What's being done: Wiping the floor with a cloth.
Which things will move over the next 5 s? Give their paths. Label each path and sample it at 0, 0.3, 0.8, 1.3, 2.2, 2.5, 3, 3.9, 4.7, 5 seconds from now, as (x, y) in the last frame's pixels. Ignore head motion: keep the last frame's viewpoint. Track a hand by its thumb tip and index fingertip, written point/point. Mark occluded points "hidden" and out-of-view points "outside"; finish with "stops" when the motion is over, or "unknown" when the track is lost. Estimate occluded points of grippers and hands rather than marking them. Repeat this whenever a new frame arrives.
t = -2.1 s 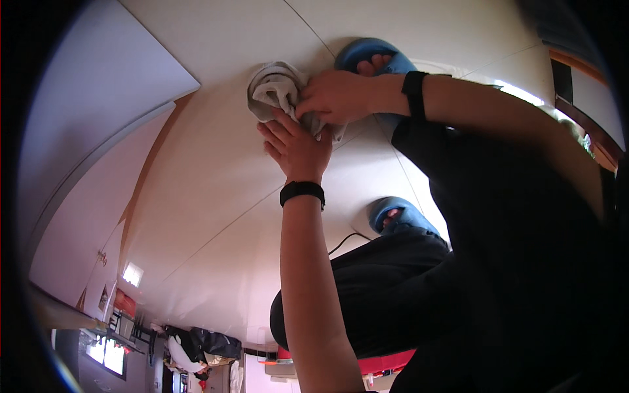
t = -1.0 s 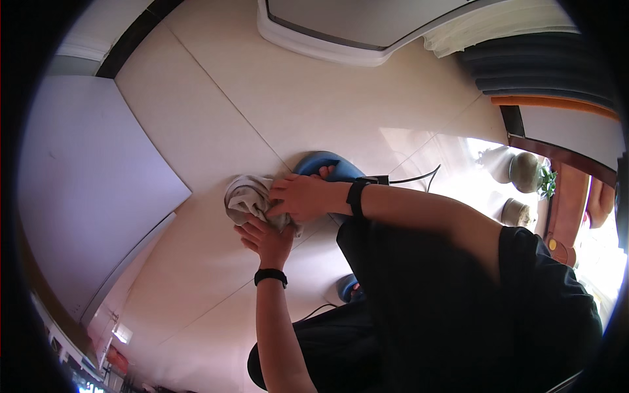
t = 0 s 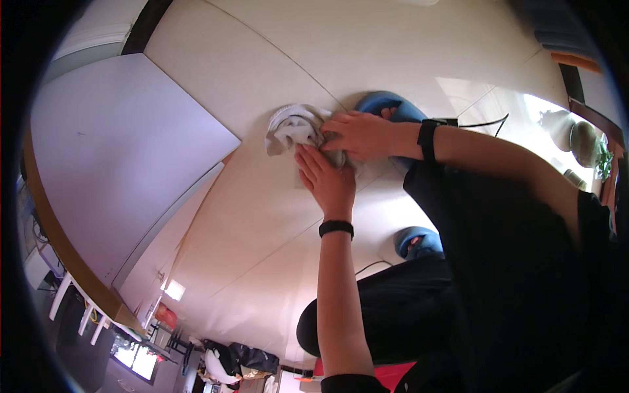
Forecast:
light gray cloth: (301, 135) (294, 142) (264, 135) (260, 129) (309, 134) (273, 136) (262, 130) (275, 122) (256, 122) (264, 118)
left hand: (346, 164)/(307, 144) (333, 173)/(298, 156) (313, 154)/(270, 147) (306, 146)/(260, 145) (360, 155)/(321, 150) (327, 153)/(282, 149) (308, 146)/(265, 146) (358, 144)/(303, 136) (307, 128)/(269, 134) (310, 128)/(264, 137)
right hand: (351, 148)/(329, 146) (353, 154)/(327, 150) (318, 147)/(290, 141) (300, 142)/(276, 136) (366, 143)/(347, 128) (322, 150)/(297, 134) (311, 140)/(279, 124) (344, 145)/(326, 126) (302, 139)/(288, 124) (309, 139)/(288, 119)

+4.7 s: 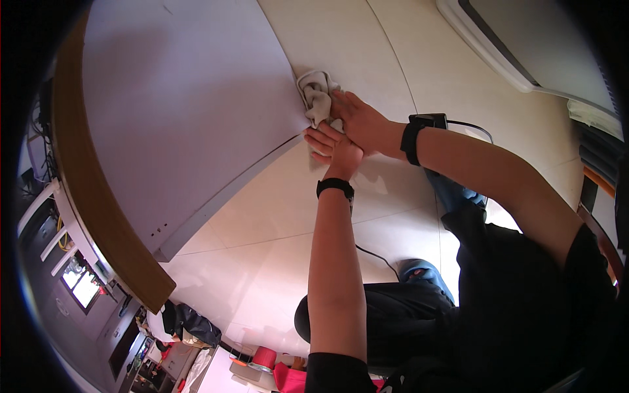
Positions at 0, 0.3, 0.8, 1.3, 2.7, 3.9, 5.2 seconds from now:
light gray cloth: (319, 104) (329, 104) (352, 125) (322, 147) (317, 128) (331, 146) (340, 126)
left hand: (363, 133)/(323, 121) (364, 133)/(317, 121) (376, 151)/(332, 136) (360, 146)/(330, 171) (338, 122)/(293, 142) (369, 146)/(324, 160) (351, 117)/(325, 134)
right hand: (358, 142)/(350, 121) (365, 144)/(354, 117) (388, 147)/(384, 129) (387, 176)/(370, 147) (368, 159)/(347, 126) (389, 190)/(381, 160) (405, 175)/(387, 140)

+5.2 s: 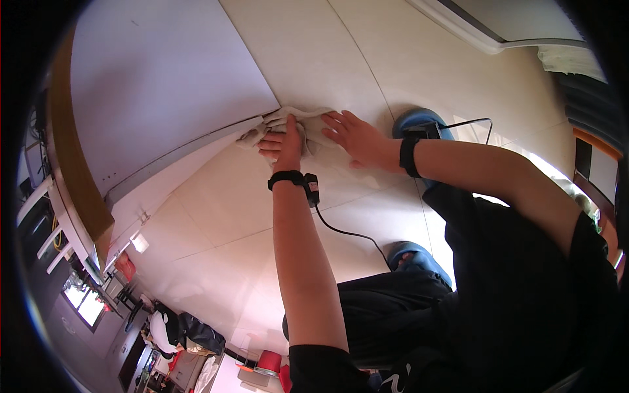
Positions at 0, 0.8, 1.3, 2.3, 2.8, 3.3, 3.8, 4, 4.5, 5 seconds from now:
light gray cloth: (280, 124) (270, 152) (251, 138) (252, 137) (265, 151) (257, 128) (249, 133) (256, 138) (274, 147) (271, 145)
left hand: (291, 113)/(271, 136) (290, 150)/(262, 171) (270, 125)/(243, 153) (266, 126)/(230, 151) (285, 138)/(256, 174) (254, 124)/(226, 162) (251, 122)/(220, 153) (273, 125)/(234, 158) (297, 142)/(251, 164) (298, 141)/(249, 160)
right hand: (355, 160)/(327, 127) (346, 176)/(327, 161) (324, 167)/(318, 155) (334, 173)/(303, 143) (339, 177)/(314, 146) (296, 156)/(267, 124) (302, 155)/(278, 124) (324, 160)/(303, 132) (352, 161)/(327, 144) (343, 163)/(314, 143)

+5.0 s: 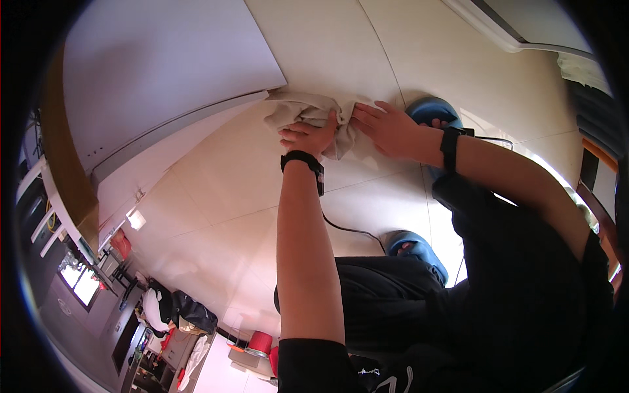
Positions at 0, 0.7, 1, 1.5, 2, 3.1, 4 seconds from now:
light gray cloth: (313, 115) (300, 99) (300, 96) (296, 104) (302, 114) (295, 101) (312, 116)
left hand: (340, 115)/(288, 127) (306, 90)/(272, 113) (300, 89)/(276, 113) (309, 101)/(267, 115) (325, 112)/(281, 125) (293, 94)/(262, 120) (336, 110)/(288, 129)
right hand: (380, 144)/(355, 120) (350, 112)/(324, 94) (338, 105)/(313, 91) (355, 127)/(334, 103) (370, 151)/(351, 122) (338, 132)/(321, 97) (371, 152)/(370, 128)

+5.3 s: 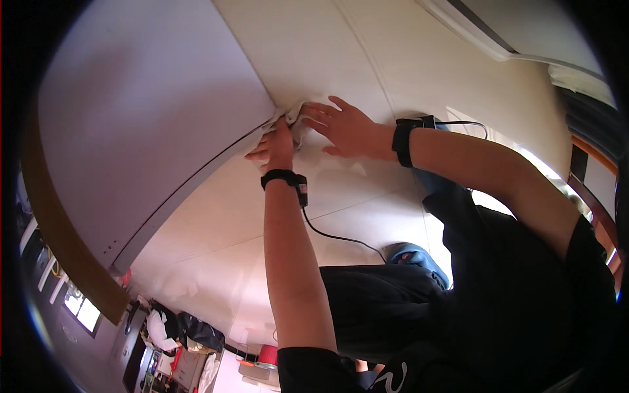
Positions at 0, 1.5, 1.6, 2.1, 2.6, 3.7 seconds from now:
left hand: (284, 113)/(255, 138) (311, 122)/(266, 138) (305, 117)/(263, 135) (282, 108)/(261, 130) (279, 108)/(264, 127) (331, 119)/(282, 135)
right hand: (329, 149)/(311, 119) (344, 155)/(327, 123) (340, 150)/(323, 118) (313, 132)/(290, 109) (318, 131)/(292, 105) (376, 142)/(349, 115)

